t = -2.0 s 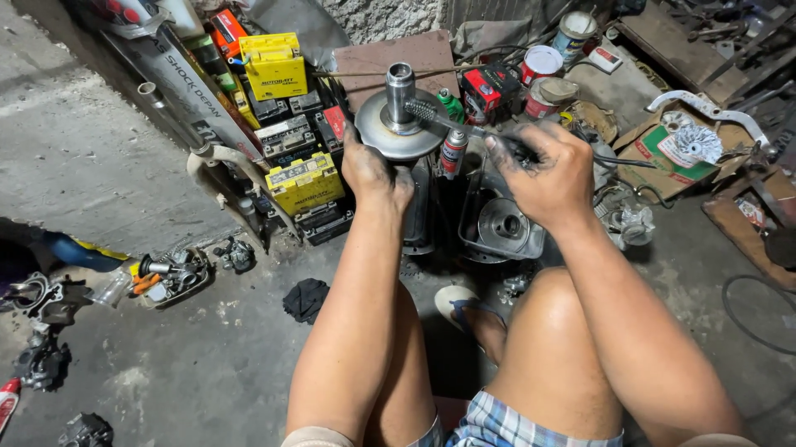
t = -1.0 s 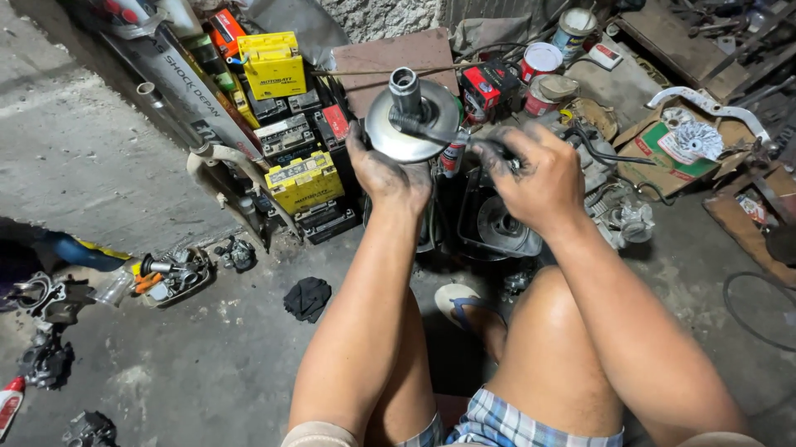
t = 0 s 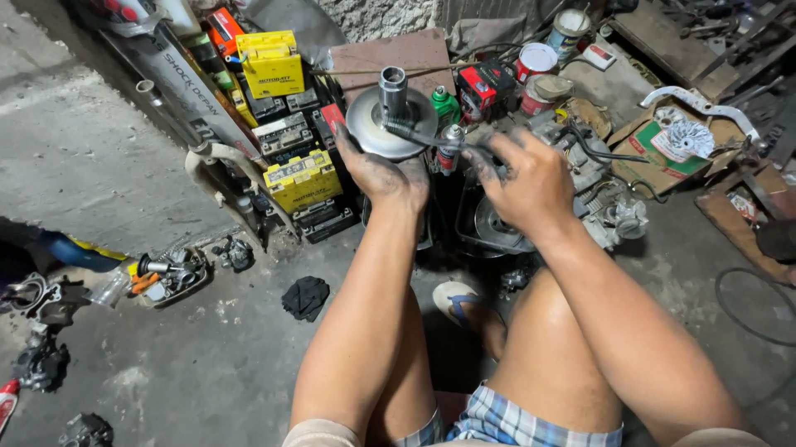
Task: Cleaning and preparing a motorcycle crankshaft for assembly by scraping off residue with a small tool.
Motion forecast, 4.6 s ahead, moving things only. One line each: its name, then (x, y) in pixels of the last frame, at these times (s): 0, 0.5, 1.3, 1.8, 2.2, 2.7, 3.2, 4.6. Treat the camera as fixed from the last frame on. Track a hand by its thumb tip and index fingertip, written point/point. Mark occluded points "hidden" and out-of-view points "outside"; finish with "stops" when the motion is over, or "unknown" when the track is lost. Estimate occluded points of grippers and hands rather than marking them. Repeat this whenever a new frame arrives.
silver metal pulley disc with shaft: (392, 117) (401, 106) (397, 110) (402, 113) (406, 117) (398, 117) (398, 114) (413, 119)
small black-handled wire brush: (448, 144) (454, 131) (455, 124) (460, 123) (458, 120) (451, 129) (442, 135) (456, 126)
left hand: (332, 119)/(357, 101) (359, 125)/(369, 110) (352, 116)/(359, 107) (354, 112)/(367, 119) (359, 104)/(370, 119) (341, 115)/(368, 106) (348, 126)/(366, 117) (365, 118)/(382, 107)
right hand: (472, 159)/(487, 151) (480, 145)/(492, 140) (482, 135)/(492, 132) (483, 135)/(489, 133) (480, 133)/(486, 133) (479, 146)/(484, 140) (468, 149)/(477, 143) (485, 136)/(491, 136)

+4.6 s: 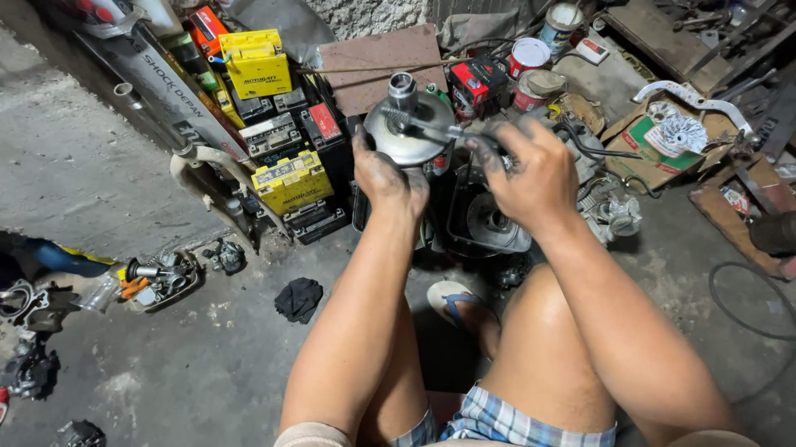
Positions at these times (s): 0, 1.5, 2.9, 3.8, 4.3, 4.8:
left hand: (358, 122)/(375, 110) (339, 117)/(363, 108) (339, 127)/(361, 109) (351, 132)/(370, 113) (345, 120)/(379, 111) (349, 127)/(364, 118)
right hand: (479, 141)/(486, 140) (483, 141)/(491, 141) (478, 149)/(486, 145) (482, 155)/(492, 149) stops

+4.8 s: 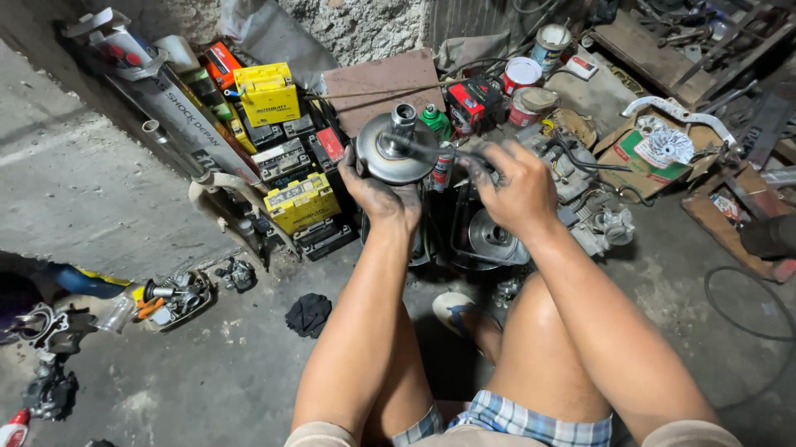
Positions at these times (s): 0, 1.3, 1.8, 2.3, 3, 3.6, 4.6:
small black-handled wire brush: (448, 151) (445, 164) (445, 163) (436, 159) (434, 167) (436, 168) (436, 157)
right hand: (473, 167)/(478, 159) (463, 178)/(474, 166) (470, 177)/(480, 168) (461, 174)/(471, 163) (458, 179)/(470, 169) (456, 181)/(470, 172) (458, 167)/(471, 167)

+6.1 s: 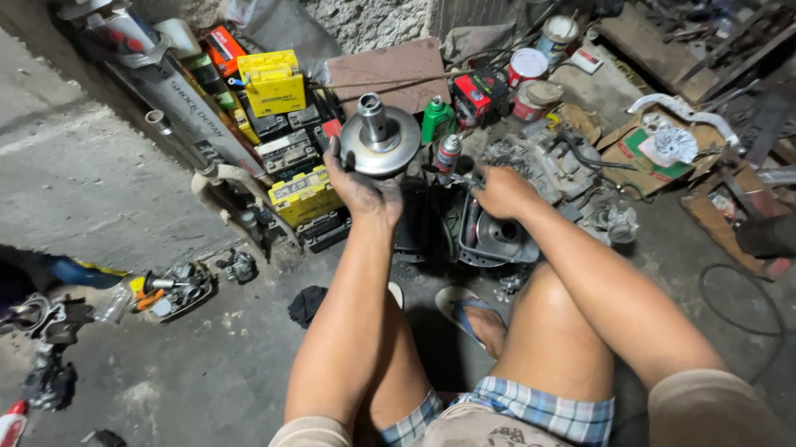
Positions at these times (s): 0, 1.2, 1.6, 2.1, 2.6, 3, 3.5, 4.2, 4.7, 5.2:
silver metal pulley disc with shaft: (379, 137) (372, 134) (374, 133) (388, 136) (409, 149) (402, 146) (383, 142) (381, 138) (390, 140) (388, 134)
small black-handled wire brush: (463, 179) (455, 152) (451, 144) (419, 157) (464, 143) (468, 138) (459, 142) (454, 154) (431, 161) (430, 161)
left hand: (333, 134)/(351, 127) (311, 140)/(345, 124) (312, 145)/(343, 126) (321, 146)/(354, 130) (336, 141)/(378, 132) (327, 134)/(376, 131) (312, 147)/(356, 129) (312, 146)/(354, 129) (318, 140)/(364, 124) (321, 147)/(360, 128)
right hand: (476, 192)/(480, 178) (476, 165)/(489, 169) (472, 158)/(485, 163) (440, 173)/(453, 171) (473, 154)/(479, 152) (488, 153)/(488, 152) (486, 165)/(487, 161) (472, 171)/(482, 170) (457, 179)/(460, 172) (453, 180)/(458, 175)

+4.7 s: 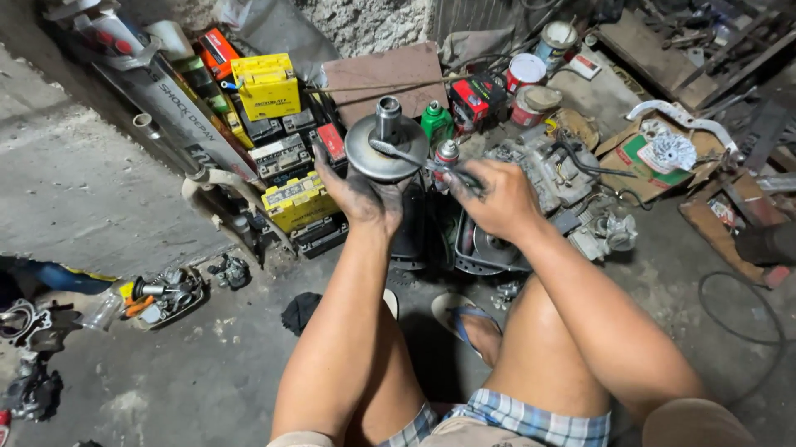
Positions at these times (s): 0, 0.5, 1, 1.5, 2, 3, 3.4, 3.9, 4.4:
small black-handled wire brush: (428, 164) (427, 164) (430, 176) (425, 181) (424, 185) (429, 176) (429, 182) (423, 184) (414, 189)
left hand: (313, 144)/(360, 126) (315, 151)/(356, 131) (318, 154)/(353, 134) (318, 156)/(353, 131) (321, 160)/(359, 135) (326, 161)/(362, 137) (325, 162)/(363, 145) stops
right hand: (454, 183)/(458, 176) (450, 184)/(456, 178) (445, 191)/(455, 188) (445, 196)/(457, 193) (444, 200)/(457, 196) (448, 198)/(459, 194) (442, 198)/(455, 195) (442, 201)/(454, 196) (432, 202)/(443, 199)

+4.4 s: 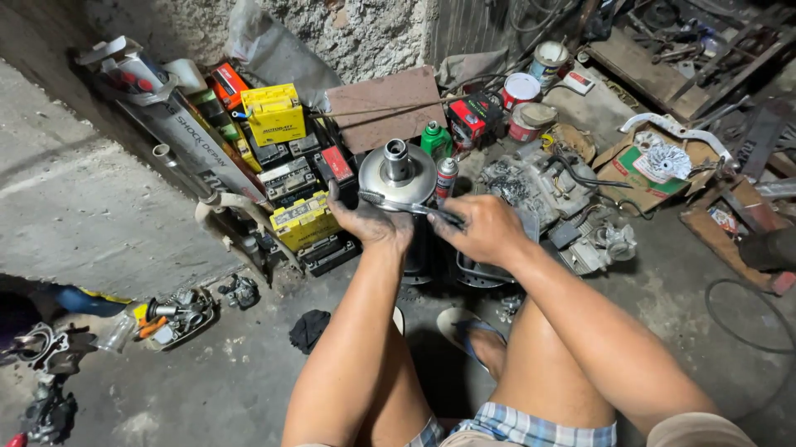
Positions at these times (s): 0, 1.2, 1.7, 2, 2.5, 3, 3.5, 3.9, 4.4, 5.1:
small black-handled wire brush: (415, 209) (424, 193) (420, 191) (418, 190) (413, 203) (410, 212) (418, 199) (419, 201) (415, 209) (425, 197)

